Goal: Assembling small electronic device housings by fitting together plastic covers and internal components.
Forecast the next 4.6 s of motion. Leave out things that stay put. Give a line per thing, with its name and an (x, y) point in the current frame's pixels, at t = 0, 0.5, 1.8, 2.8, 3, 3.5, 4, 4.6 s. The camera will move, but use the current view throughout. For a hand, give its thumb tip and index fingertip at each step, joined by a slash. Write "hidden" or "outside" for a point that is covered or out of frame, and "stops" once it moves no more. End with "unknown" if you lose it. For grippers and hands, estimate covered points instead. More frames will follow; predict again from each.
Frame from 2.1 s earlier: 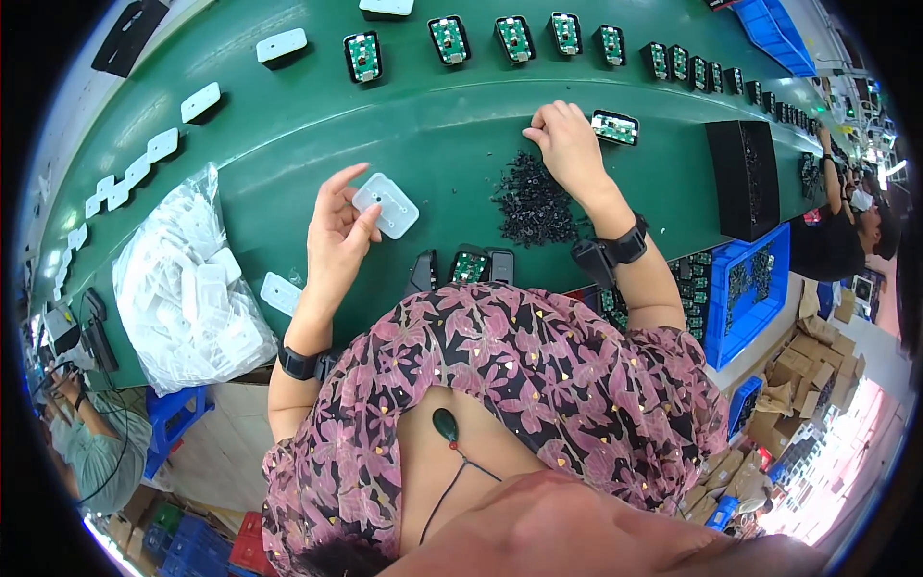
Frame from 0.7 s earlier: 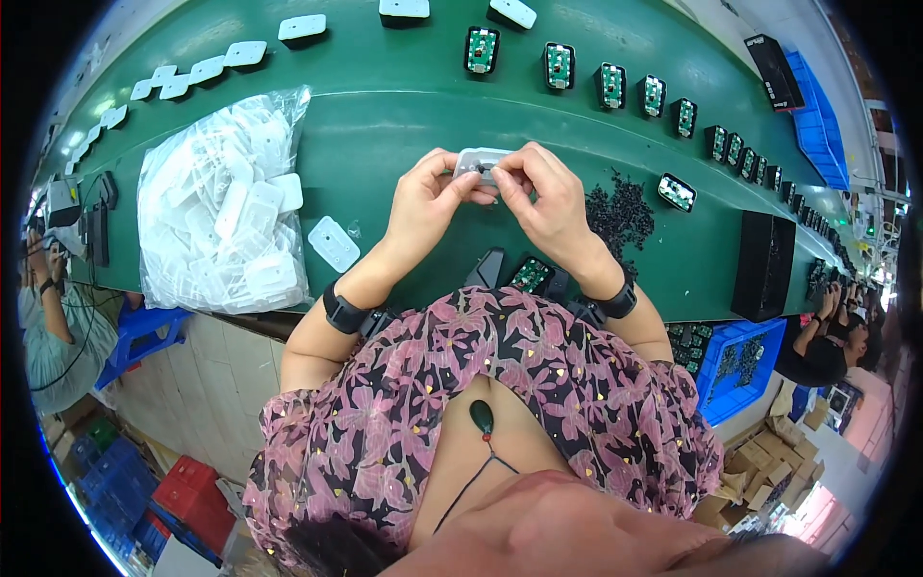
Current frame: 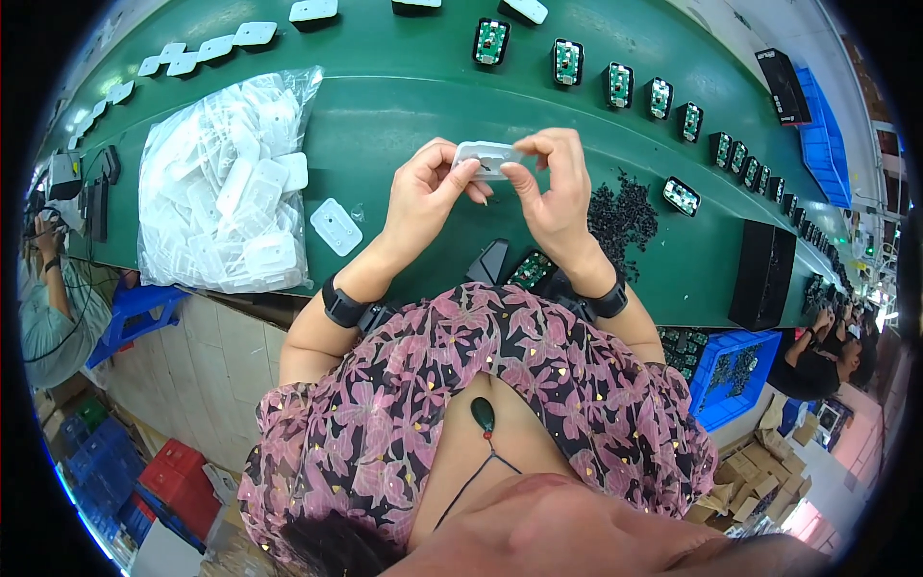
translucent white plastic cover: (487, 159) (484, 165) (458, 147) (451, 107) (449, 99) (470, 23) stops
translucent white plastic cover: (336, 226) (336, 226) (336, 226) (336, 226) (336, 226) (350, 228) (400, 221) (485, 187)
black housing with circuit board: (490, 42) (490, 42) (517, 127) (464, 129) (449, 98) (467, 30) stops
small black plastic pin: (483, 164) hidden (467, 147) hidden hidden hidden hidden hidden
left hand: (474, 162)/(477, 168) (470, 166)/(476, 168) (438, 163)/(451, 122) (449, 144)/(446, 114) (459, 134)/(446, 128) (346, 242)/(327, 198) (395, 219)/(381, 195) (472, 185)/(476, 166)
right hand: (495, 166)/(521, 153) (483, 171)/(501, 154) (529, 146)/(528, 117) (474, 132)/(479, 101) (465, 104)/(471, 74) (480, 19)/(480, 9) (607, 145)/(612, 142) (572, 225)/(573, 216)

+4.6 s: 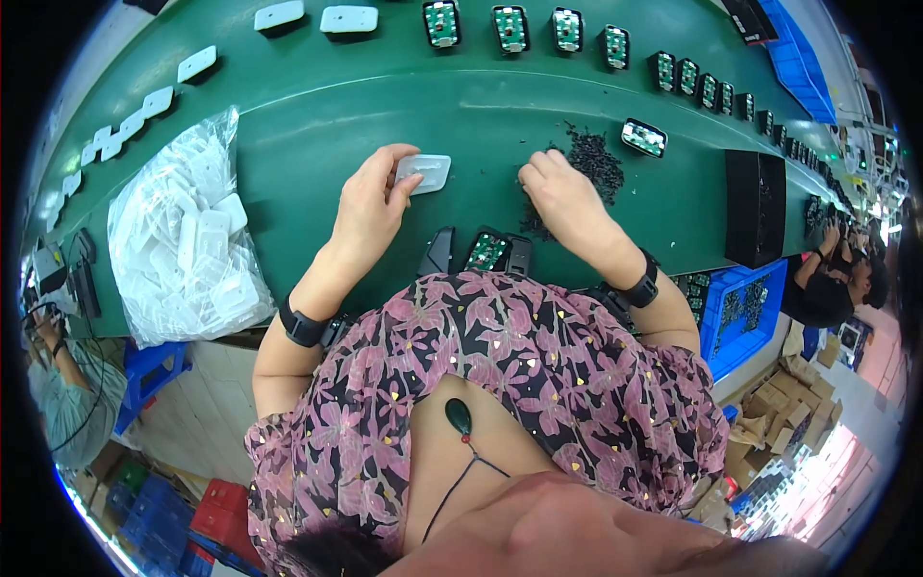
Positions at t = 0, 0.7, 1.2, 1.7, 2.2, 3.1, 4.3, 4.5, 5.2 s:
translucent white plastic cover: (423, 173) (447, 167) (440, 157) (422, 167) (452, 162) (438, 140) (441, 149) (422, 134) (377, 130)
black housing with circuit board: (441, 25) (441, 25) (441, 25) (441, 25) (441, 25) (441, 25) (441, 25) (441, 25) (441, 78)
left hand: (414, 174)/(413, 154) (426, 165)/(430, 143) (406, 153)/(413, 144) (395, 164)/(400, 156) (412, 153)/(420, 144) (420, 155)/(416, 113) (425, 157)/(426, 157) (387, 133)/(403, 124) (404, 159)/(378, 112)
right hand: (532, 188)/(531, 179) (507, 168)/(510, 158) (466, 139)/(463, 134) (561, 164)/(578, 154) (533, 142)/(550, 151) (442, 151)/(445, 149) (440, 155)/(460, 138) (419, 141)/(446, 129) (456, 94)/(441, 49)

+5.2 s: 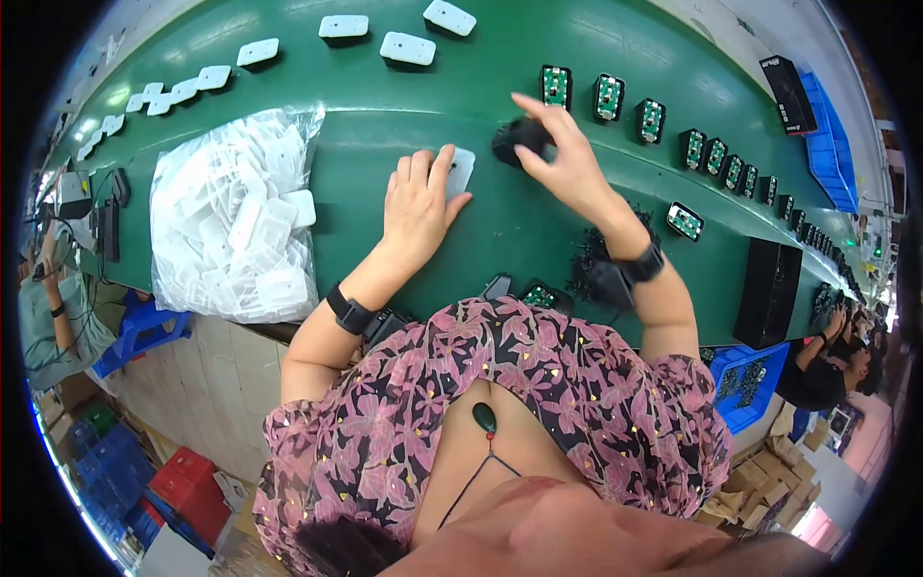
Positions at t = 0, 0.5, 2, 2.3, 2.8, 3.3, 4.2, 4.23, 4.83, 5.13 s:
translucent white plastic cover: (454, 172) (465, 194) (497, 47) (492, 35) stops
translucent white plastic cover: hidden hidden hidden hidden (278, 182) (401, 160) (498, 199) (500, 202) (503, 224) (506, 233)
black housing with circuit board: (522, 141) (477, 174) (496, 57) (485, 48) stops
left hand: (460, 196)/(448, 148) (437, 189)/(457, 155) (352, 198)/(338, 183) (279, 227)/(260, 211) (281, 199)/(272, 189) (385, 166)/(383, 148) (488, 198)/(499, 184) (488, 201)/(497, 188) (493, 224)/(507, 216) (505, 218)/(511, 212)
right hand: (522, 149)/(518, 104) (499, 186)/(484, 160) (508, 35)/(502, 27) (525, 31)/(529, 19) (593, 214)/(602, 193) (593, 193)/(603, 187) (596, 207)/(593, 193) (590, 203)/(585, 187) (525, 225)/(527, 193) (534, 242)/(537, 237)

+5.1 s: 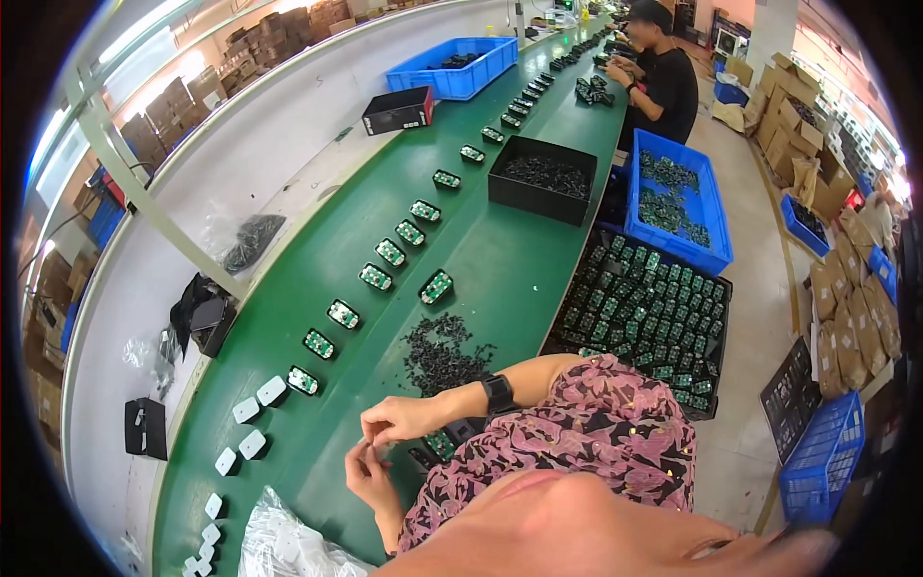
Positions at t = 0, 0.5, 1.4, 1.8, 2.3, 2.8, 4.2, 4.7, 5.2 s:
translucent white plastic cover: (371, 452) (363, 434) (375, 399) (356, 389) (342, 393) (337, 411) (325, 448) (333, 444) (330, 433)
black housing with circuit board: (303, 381) (303, 381) (303, 381) (303, 381) (303, 381) (303, 381) (330, 391) (334, 428) (341, 433)
small black plastic pin: hidden hidden hidden hidden (351, 394) hidden (334, 439) hidden hidden
left hand: (368, 445)/(367, 440) (358, 432)/(358, 425) (362, 395)/(365, 386) (354, 403)/(359, 398) (350, 402)/(352, 391) (345, 417)/(349, 410) (357, 451)/(321, 441) (343, 452)/(322, 430) (350, 461)/(335, 435)
right hand: (375, 442)/(375, 437) (367, 429)/(368, 419) (374, 391)/(378, 385) (364, 390)/(369, 386) (356, 389)/(360, 383) (354, 412)/(358, 400) (332, 387)/(308, 374) (350, 418)/(330, 415) (362, 425)/(337, 430)

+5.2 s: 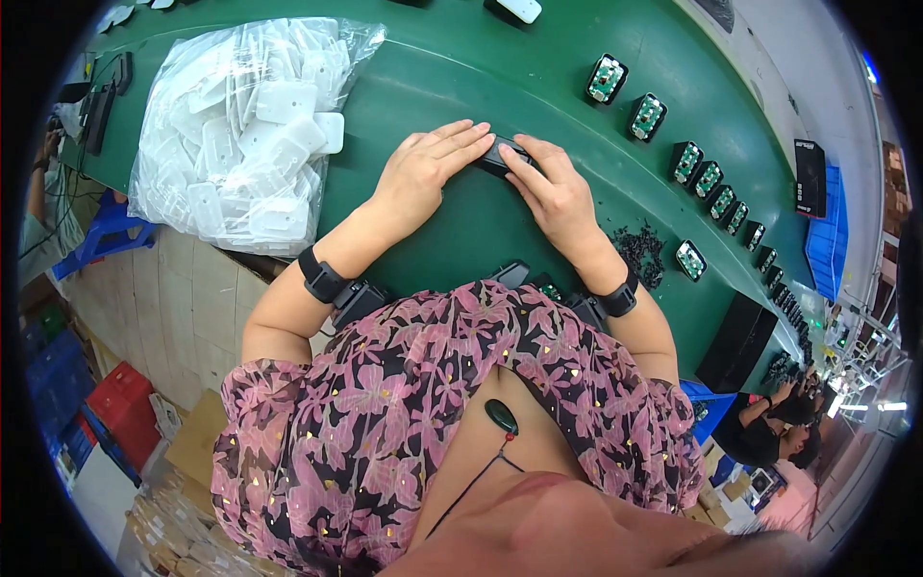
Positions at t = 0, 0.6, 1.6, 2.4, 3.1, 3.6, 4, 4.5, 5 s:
translucent white plastic cover: (510, 145) (531, 133) hidden hidden (602, 27) stops
translucent white plastic cover: hidden hidden (259, 126) (496, 191) (538, 221) (538, 181) (537, 174) (537, 187) (483, 170)
black housing with circuit board: (503, 156) (523, 121) hidden hidden (591, 34) stops
black housing with circuit board: (606, 79) (606, 79) (606, 79) (606, 79) (606, 79) (606, 79) (606, 79) (606, 79) (570, 73)
small black plastic pin: hidden hidden hidden hidden (553, 186) (539, 189) (535, 183) (528, 191) (485, 165)
left hand: (447, 163)/(488, 137) (512, 154)/(505, 147) (280, 128)/(260, 114) (491, 179)/(505, 156) (540, 197)/(543, 193) (525, 186)/(531, 176) (527, 182)/(528, 178) (522, 186)/(525, 187) (489, 140)/(490, 132)
right hand: (514, 176)/(504, 146) (526, 147)/(536, 99) (634, 40)/(645, 38) (627, 209)/(631, 213) (560, 192)/(565, 187) (550, 201)/(562, 204) (541, 195)/(557, 196) (532, 194)/(551, 189) (559, 53)/(593, 42)

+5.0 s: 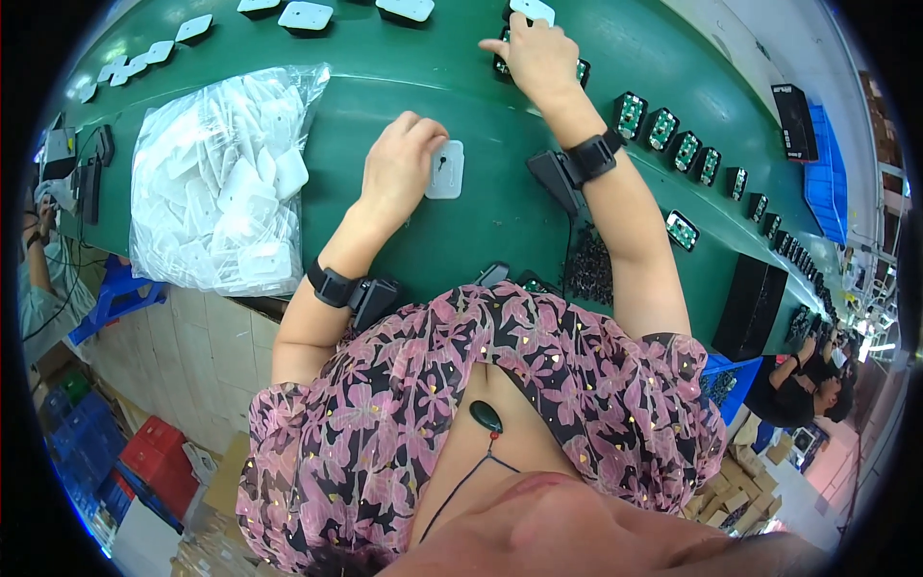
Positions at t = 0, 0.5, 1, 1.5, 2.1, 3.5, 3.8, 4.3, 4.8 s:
translucent white plastic cover: (444, 169) (467, 168) hidden hidden (542, 93) (605, 54) stops
translucent white plastic cover: hidden hidden hidden hidden hidden (413, 194) (431, 178) (503, 199) (499, 190)
black housing with circuit board: (506, 61) (533, 161) (466, 169) (461, 168) (535, 78) (586, 54) stops
small black plastic pin: (441, 163) (472, 164) hidden hidden hidden hidden hidden hidden hidden
small black plastic pin: hidden hidden hidden hidden hidden hidden (611, 178) (509, 176) (508, 183)
left hand: (440, 140)/(440, 132) (451, 184)/(467, 145) (424, 172)/(455, 140) (437, 182)/(459, 147) (414, 167)/(392, 130) (392, 213)/(414, 180) (411, 189)/(422, 173) (503, 183)/(500, 176) (493, 183)/(498, 170)
right hand: (492, 44)/(521, 26) (540, 166)/(543, 134) (485, 173)/(482, 151) (484, 175)/(479, 154) (553, 88)/(558, 57) (635, 202)/(643, 204) (613, 185)/(616, 182) (515, 176)/(514, 180) (523, 194)/(532, 194)

